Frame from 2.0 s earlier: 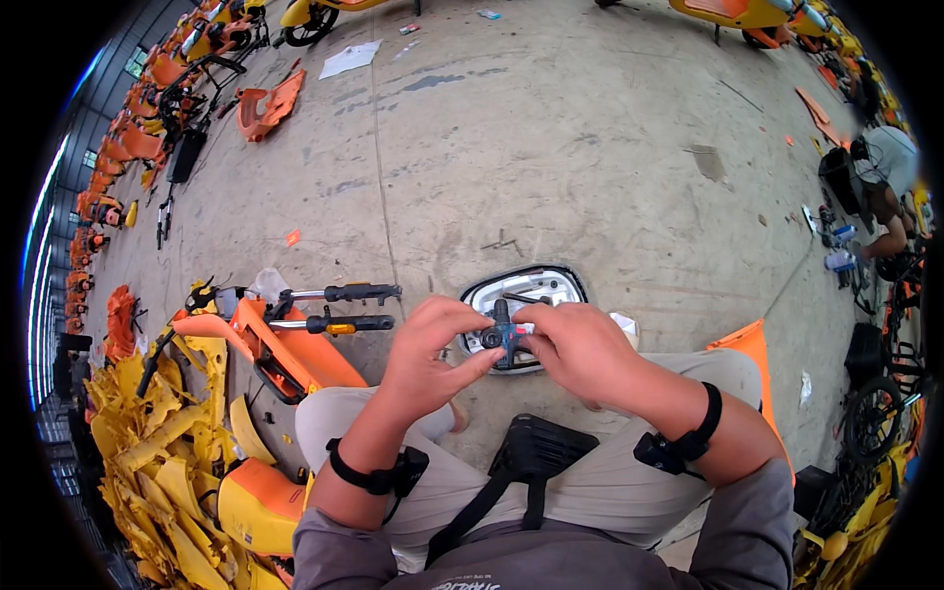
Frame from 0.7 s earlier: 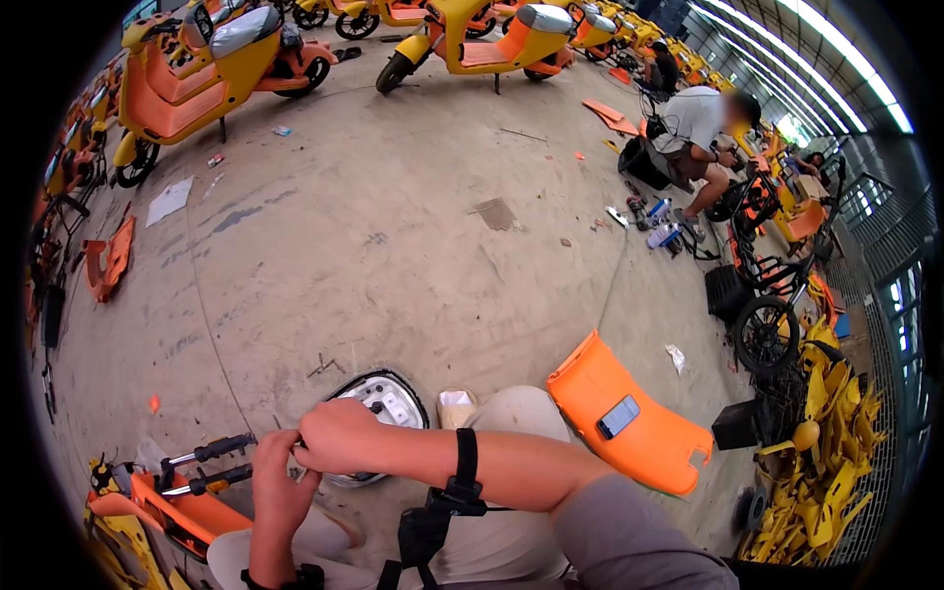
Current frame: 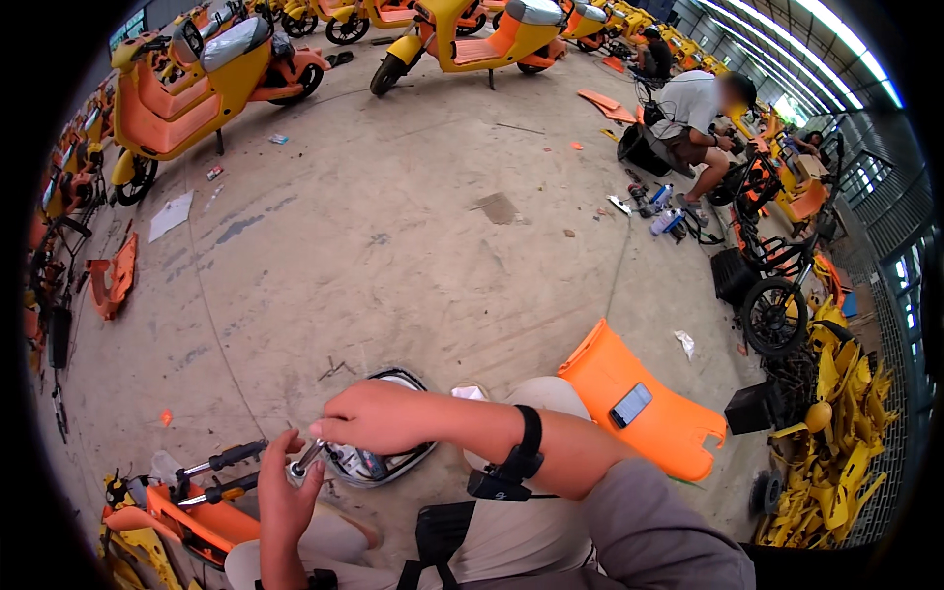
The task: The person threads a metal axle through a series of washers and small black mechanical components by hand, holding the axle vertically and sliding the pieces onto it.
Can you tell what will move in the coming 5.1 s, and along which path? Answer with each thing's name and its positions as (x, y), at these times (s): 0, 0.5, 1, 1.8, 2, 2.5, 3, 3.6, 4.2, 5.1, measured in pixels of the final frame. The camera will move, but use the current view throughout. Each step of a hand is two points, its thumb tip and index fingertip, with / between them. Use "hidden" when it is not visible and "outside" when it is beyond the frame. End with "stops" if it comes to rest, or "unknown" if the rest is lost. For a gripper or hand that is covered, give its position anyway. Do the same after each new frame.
threaded metal axle: (307, 459) (307, 427) (327, 446) (329, 472) (338, 474) (361, 477) (353, 462) (347, 457) (339, 465) (346, 458)
small black threaded ring: hidden hidden hidden hidden hidden hidden (353, 458) (345, 441) (339, 449) (333, 442)
left hand: (319, 468)/(295, 437) (299, 457)/(290, 455) (322, 459)/(317, 475) (345, 489)/(354, 477) (352, 489)/(361, 472) (341, 470)/(356, 463) (349, 469)/(355, 455) (342, 469)/(360, 468) (341, 474)/(358, 475) (342, 466)/(366, 472)
right hand: (321, 430)/(347, 437) (322, 373)/(352, 408) (332, 372)/(371, 405) (329, 446)/(360, 439) (329, 465)/(359, 454) (332, 471)/(334, 456) (342, 440)/(327, 374) (348, 473)/(317, 389) (343, 431)/(337, 355) (354, 459)/(329, 372)

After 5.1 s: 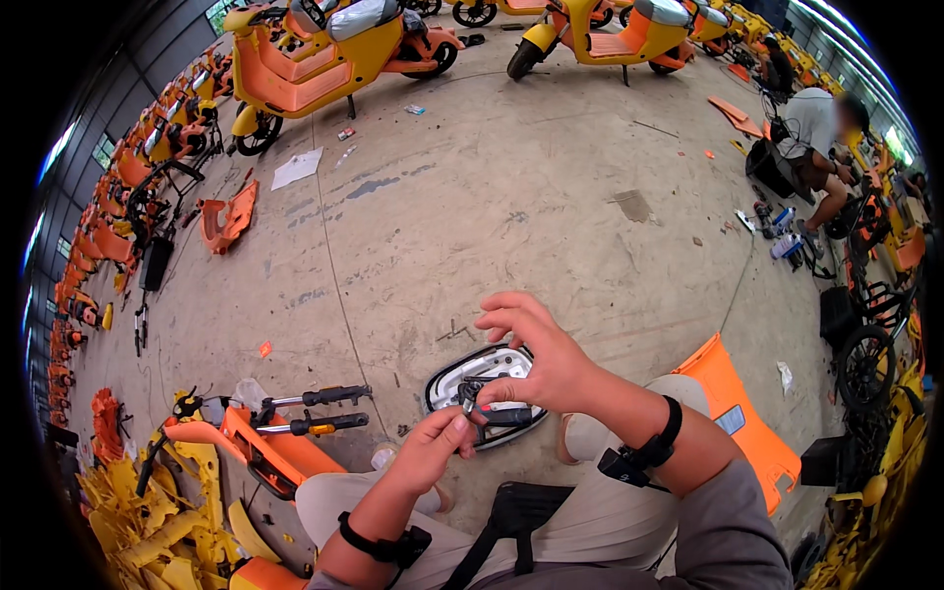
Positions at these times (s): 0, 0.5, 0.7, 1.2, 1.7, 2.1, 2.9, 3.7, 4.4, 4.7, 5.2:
threaded metal axle: (466, 412) (465, 411) (463, 416) (473, 414) (463, 413) (469, 411) (472, 417) (482, 421) (478, 411) (457, 385) (406, 347)
small black threaded ring: (468, 391) (469, 392) (471, 400) (482, 395) (466, 394) (472, 394) (480, 400) (492, 403) (490, 393) (485, 362) hidden
left hand: (462, 417)/(481, 429) (462, 422)/(483, 427) (458, 423)/(477, 425) (467, 422)/(483, 436) (459, 421)/(481, 430) (460, 418)/(481, 423) (467, 430)/(488, 431) (475, 431)/(489, 437) (471, 423)/(482, 435) (447, 399)/(462, 405) (397, 367)/(423, 371)
right hand: (484, 410)/(480, 324) (481, 397)/(484, 317) (489, 359)/(502, 297) (481, 428)/(469, 338) (486, 383)/(489, 316) (489, 430)/(472, 345) (493, 385)/(486, 328) (492, 433)/(471, 346) (483, 434)/(465, 393) (482, 369)/(477, 360) (474, 374)/(481, 370)

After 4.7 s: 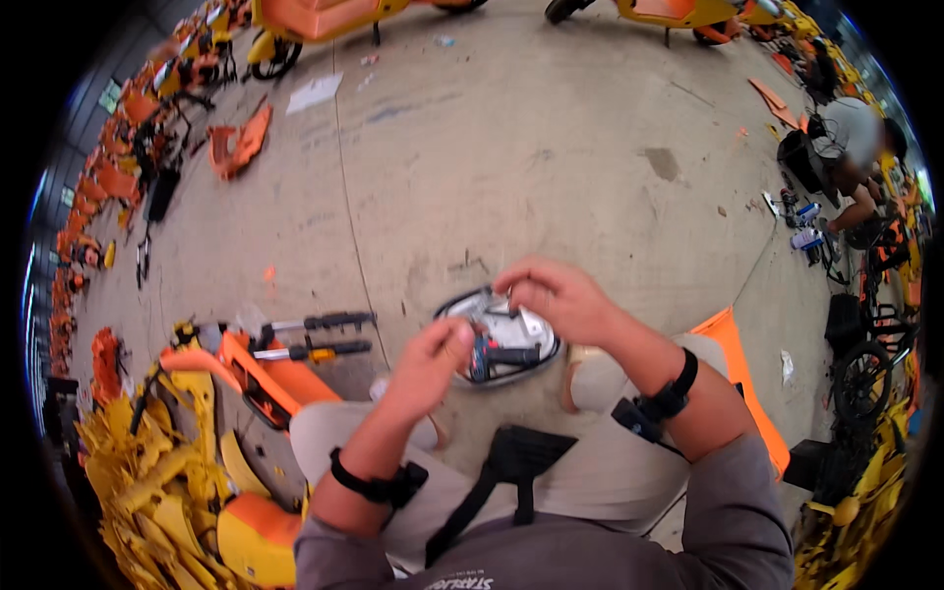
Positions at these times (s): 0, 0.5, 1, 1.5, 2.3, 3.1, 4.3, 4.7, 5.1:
threaded metal axle: (475, 314) (425, 268) (409, 256) (397, 284) (414, 275) (445, 312) (454, 321) (453, 326) (440, 351)
small black threaded ring: (509, 292) hidden hidden hidden hidden (481, 297) (476, 299) (475, 305) (475, 311)
left hand: (464, 329)/(477, 337) (414, 289)/(440, 295) (393, 282)/(419, 287) (388, 304)/(408, 306) (403, 297)/(420, 299) (441, 328)/(434, 314) (443, 334)/(447, 335) (439, 335)/(452, 355) (431, 333)/(448, 356)
right hand: (506, 298)/(499, 289) (490, 306)/(497, 303) (490, 287)/(499, 297) (499, 349)/(503, 342) (495, 315)/(499, 306) (488, 303)/(471, 287) (494, 305)/(478, 295) (492, 311)/(476, 303) (492, 319)/(479, 312)

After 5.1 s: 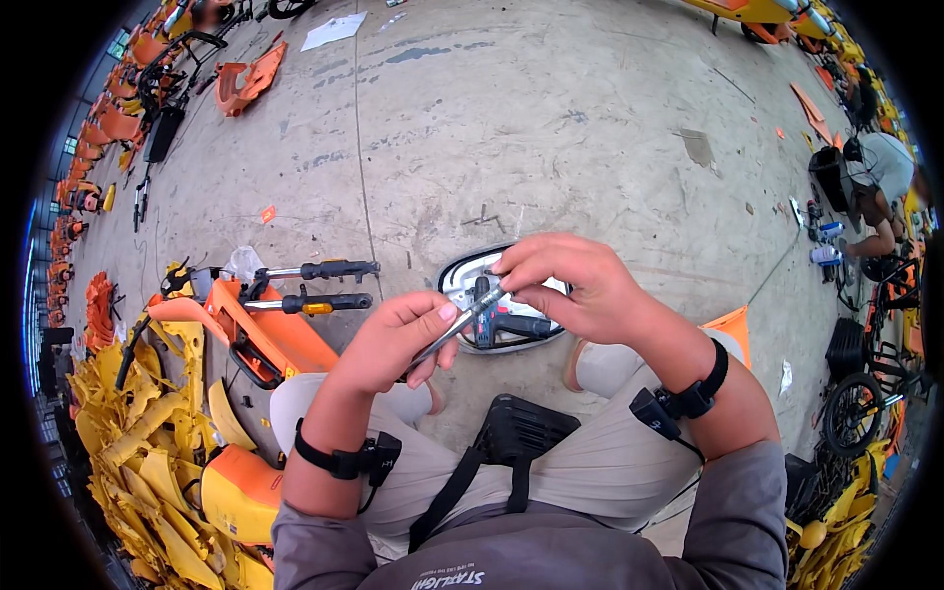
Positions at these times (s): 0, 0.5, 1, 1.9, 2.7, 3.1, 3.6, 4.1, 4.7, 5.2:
threaded metal axle: (457, 326) (453, 347) (473, 326) (486, 311) (466, 343) (491, 329) (485, 312) stops
small black threaded ring: (504, 285) (513, 303) (513, 295) (520, 288) (521, 314) (526, 307) (529, 293) (521, 279) (525, 287) (523, 288)
left hand: (448, 303)/(464, 330) (450, 317)/(466, 352) (463, 321)/(476, 336) (473, 326)/(475, 325) (461, 329)/(480, 348) (475, 336)/(483, 338) (479, 327)/(477, 306) (474, 318)/(469, 301) (483, 325)/(476, 307) (483, 323)/(476, 304)
right hand: (522, 296)/(510, 287) (530, 312)/(519, 307) (531, 305)/(519, 297) (523, 310)/(512, 284) (528, 323)/(506, 304) (527, 334)/(520, 305) (516, 260)/(556, 331) (531, 281)/(525, 250) (521, 289)/(511, 269) (519, 271)/(512, 263)

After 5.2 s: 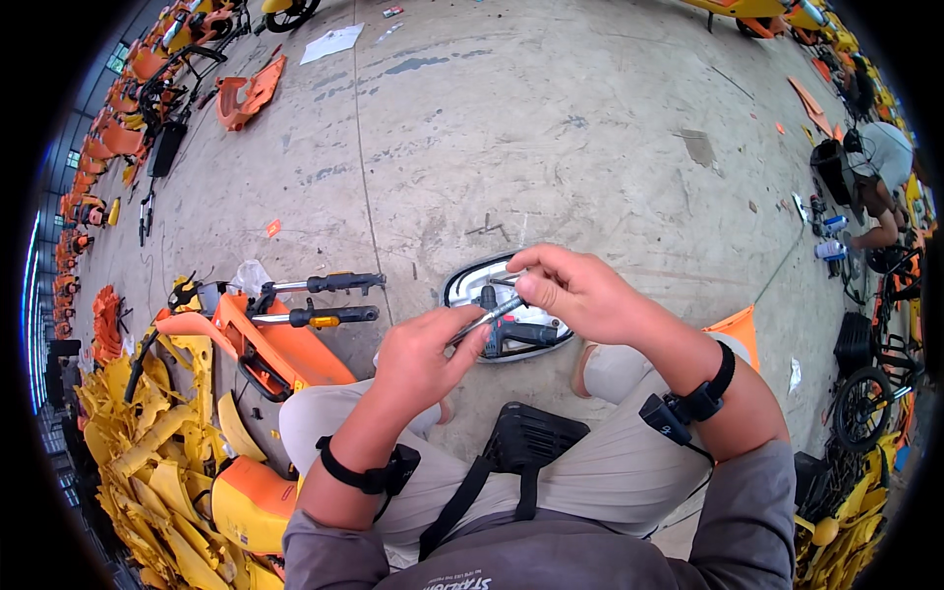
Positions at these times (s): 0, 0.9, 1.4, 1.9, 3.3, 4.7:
small black threaded ring: (525, 298) (527, 303) (512, 285) (518, 297) (525, 307) (506, 290)
right hand: (521, 281)/(515, 274) (515, 291)/(535, 312) (525, 294)/(519, 276) (521, 292)/(527, 290) (511, 283)/(533, 321) (522, 302)/(509, 270)

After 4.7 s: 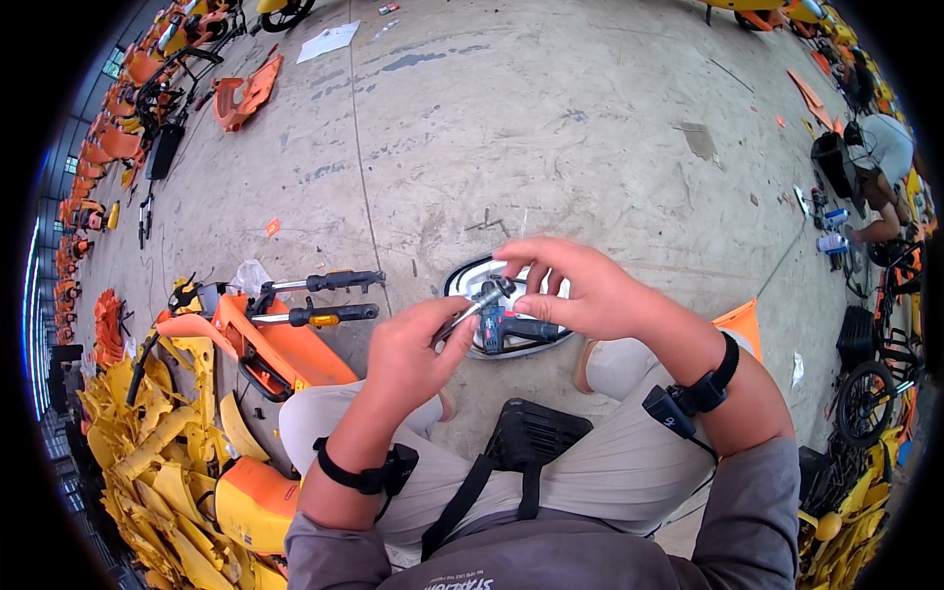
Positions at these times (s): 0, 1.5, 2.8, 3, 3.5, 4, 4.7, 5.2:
threaded metal axle: (468, 311) (491, 319) (498, 340) (491, 337) (487, 308) (483, 308) (469, 308) (531, 334)
small black threaded ring: (504, 286) (515, 302) (518, 325) (512, 319) (502, 294) (497, 290) (480, 295) hidden
left hand: (471, 325)/(464, 308) (484, 334)/(479, 323) (499, 352)/(510, 341) (496, 348)/(502, 337) (490, 326)/(482, 306) (482, 322)/(477, 300) (470, 323)/(476, 305) (524, 343)/(546, 349)
right hand: (521, 298)/(508, 266) (510, 295)/(532, 303) (506, 309)/(543, 319) (503, 293)/(537, 315) (499, 270)/(528, 297) (490, 256)/(525, 297) (472, 256)/(509, 292) (536, 291)/(550, 315)

